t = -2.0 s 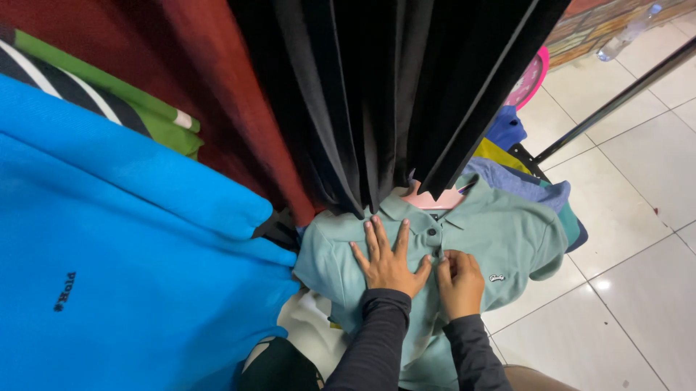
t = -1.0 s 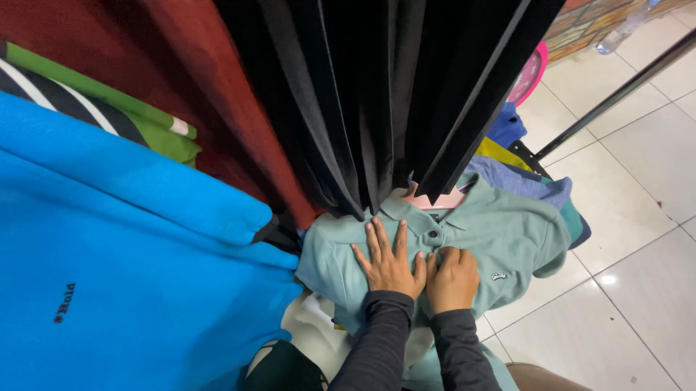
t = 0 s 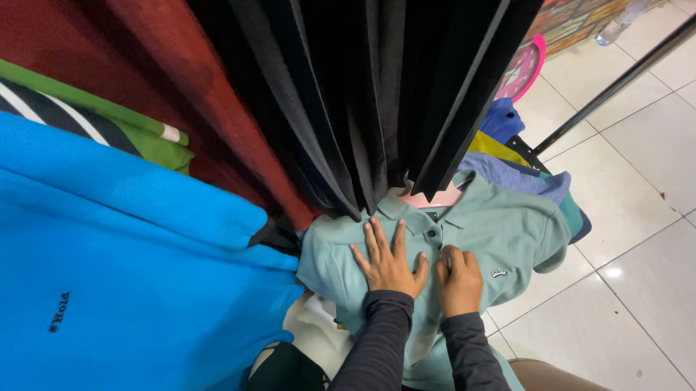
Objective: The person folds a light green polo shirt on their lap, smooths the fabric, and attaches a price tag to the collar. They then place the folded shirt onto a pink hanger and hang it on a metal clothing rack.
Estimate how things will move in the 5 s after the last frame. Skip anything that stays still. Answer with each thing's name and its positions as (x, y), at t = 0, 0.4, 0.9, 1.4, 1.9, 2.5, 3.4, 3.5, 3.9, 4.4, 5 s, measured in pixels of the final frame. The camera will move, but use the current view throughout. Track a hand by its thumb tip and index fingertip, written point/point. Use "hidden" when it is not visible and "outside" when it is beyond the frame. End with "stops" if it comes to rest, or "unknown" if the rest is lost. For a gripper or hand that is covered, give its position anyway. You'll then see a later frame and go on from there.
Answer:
left hand: (422, 254)/(400, 221) (423, 255)/(401, 221) (424, 255)/(402, 222) (425, 258)/(403, 222) (425, 256)/(404, 223) (422, 258)/(403, 223) (423, 258)/(402, 223) (423, 258)/(402, 223) (424, 257)/(403, 222) (425, 257)/(403, 221) (441, 261)/(403, 223)
right hand: (445, 259)/(446, 253) (450, 258)/(451, 253) (450, 260)/(450, 254) (448, 264)/(449, 261) (449, 268)/(446, 258) (448, 232)/(452, 230) (455, 255)/(462, 239) (456, 260)/(465, 249) (451, 265)/(454, 248) (461, 252)/(464, 251) (466, 244)/(468, 242)

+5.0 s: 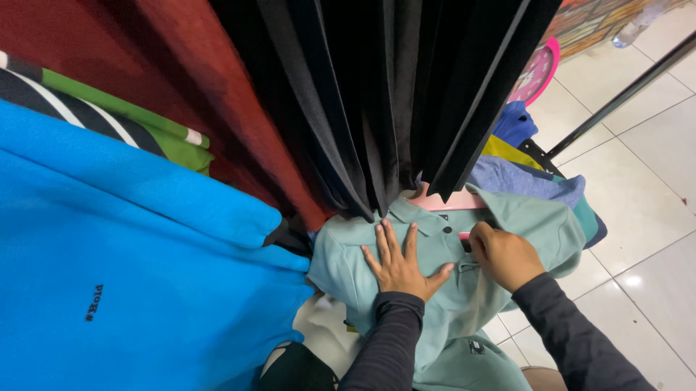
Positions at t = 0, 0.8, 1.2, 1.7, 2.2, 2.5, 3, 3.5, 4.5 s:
paper price tags: hidden (468, 234) (458, 239) (446, 246) (447, 259) (452, 255) (447, 259) (435, 249) (435, 249)
left hand: (450, 263)/(412, 224) (447, 262)/(413, 224) (448, 263)/(413, 226) (441, 258)/(414, 225) (443, 259)/(413, 225) (444, 260)/(412, 224) (438, 256)/(413, 224) (444, 261)/(413, 224) (436, 264)/(412, 224)
right hand: (475, 247)/(477, 244) (479, 239)/(483, 231) (487, 245)/(495, 239) (484, 257)/(482, 247) (464, 257)/(465, 250) (467, 246)/(469, 235) (470, 275)/(470, 271) (449, 268)/(450, 258) (457, 263)/(457, 265)

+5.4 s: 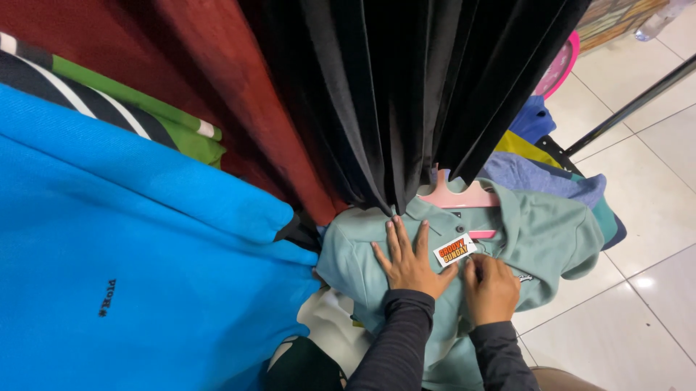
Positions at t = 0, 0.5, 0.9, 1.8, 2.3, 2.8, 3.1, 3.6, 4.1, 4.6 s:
paper price tags: (455, 251) (461, 250) (456, 257) (464, 255) (460, 254) (502, 231) (514, 211) (498, 194) (435, 238) (437, 241)
left hand: (455, 266)/(424, 220) (452, 271)/(424, 223) (451, 265)/(424, 222) (455, 268)/(424, 222) (453, 269)/(423, 223) (454, 259)/(423, 222) (461, 262)/(423, 223) (470, 271)/(421, 223) (471, 269)/(422, 224) (465, 264)/(423, 221)
right hand: (472, 264)/(475, 264) (480, 257)/(483, 258) (474, 262)/(479, 263) (487, 269)/(493, 264) (478, 271)/(487, 242) (488, 238)/(500, 240) (504, 211)/(520, 207) (487, 200)/(499, 185) (475, 231)/(480, 228) (464, 252)/(485, 239)

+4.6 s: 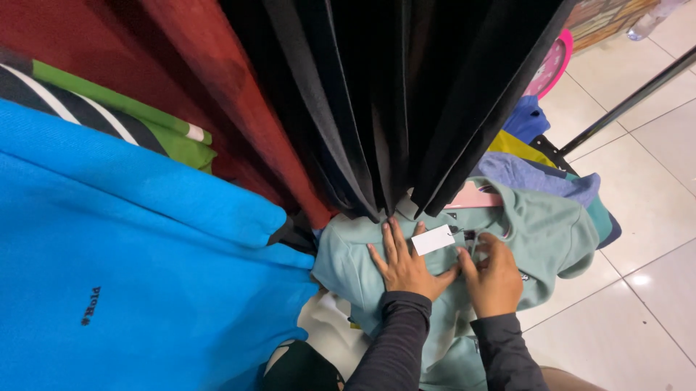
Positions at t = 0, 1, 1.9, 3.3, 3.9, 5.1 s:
paper price tags: (433, 240) (449, 251) (465, 201) stops
left hand: (461, 263)/(419, 221) (448, 256)/(420, 222) (452, 256)/(420, 222) (442, 257)/(421, 222) stops
right hand: (460, 251)/(481, 239) (470, 250)/(479, 248) (447, 224)/(453, 224) (454, 264)/(465, 259) (459, 260)/(460, 258) (458, 272)/(458, 257)

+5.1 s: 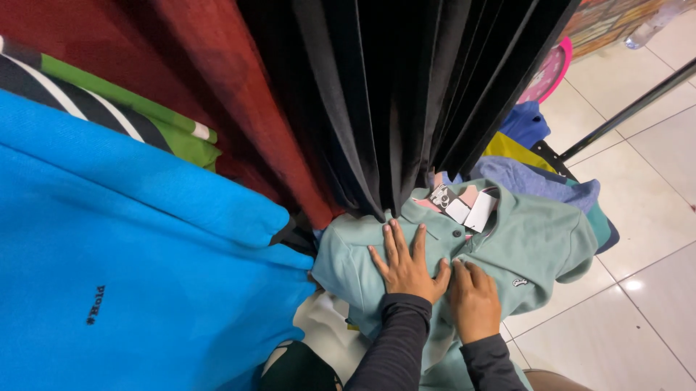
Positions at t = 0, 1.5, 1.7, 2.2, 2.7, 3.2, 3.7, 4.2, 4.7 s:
right hand: (457, 276)/(458, 261) (456, 237)/(463, 233) (454, 237)/(463, 234) (452, 234)/(464, 234) (459, 239)/(464, 232) (461, 238)/(464, 232) (459, 240)/(465, 236) (458, 248)/(458, 234) (469, 208)/(476, 200)

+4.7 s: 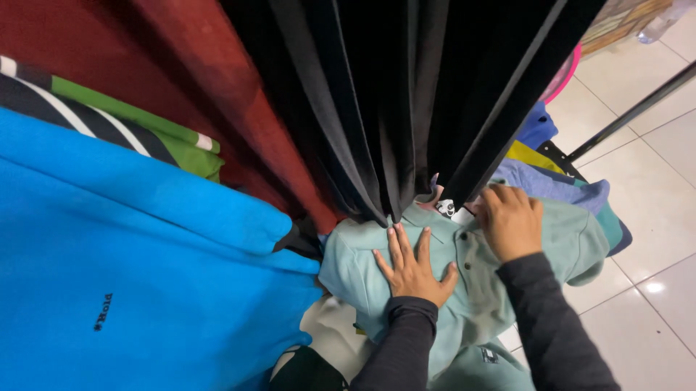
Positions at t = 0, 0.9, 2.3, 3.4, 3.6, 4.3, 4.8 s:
right hand: (477, 210)/(485, 202) (498, 213)/(503, 204) (477, 215)/(487, 199) (508, 208)/(521, 187) (506, 178)/(516, 168) (525, 258)/(554, 221) (481, 241)/(520, 204)

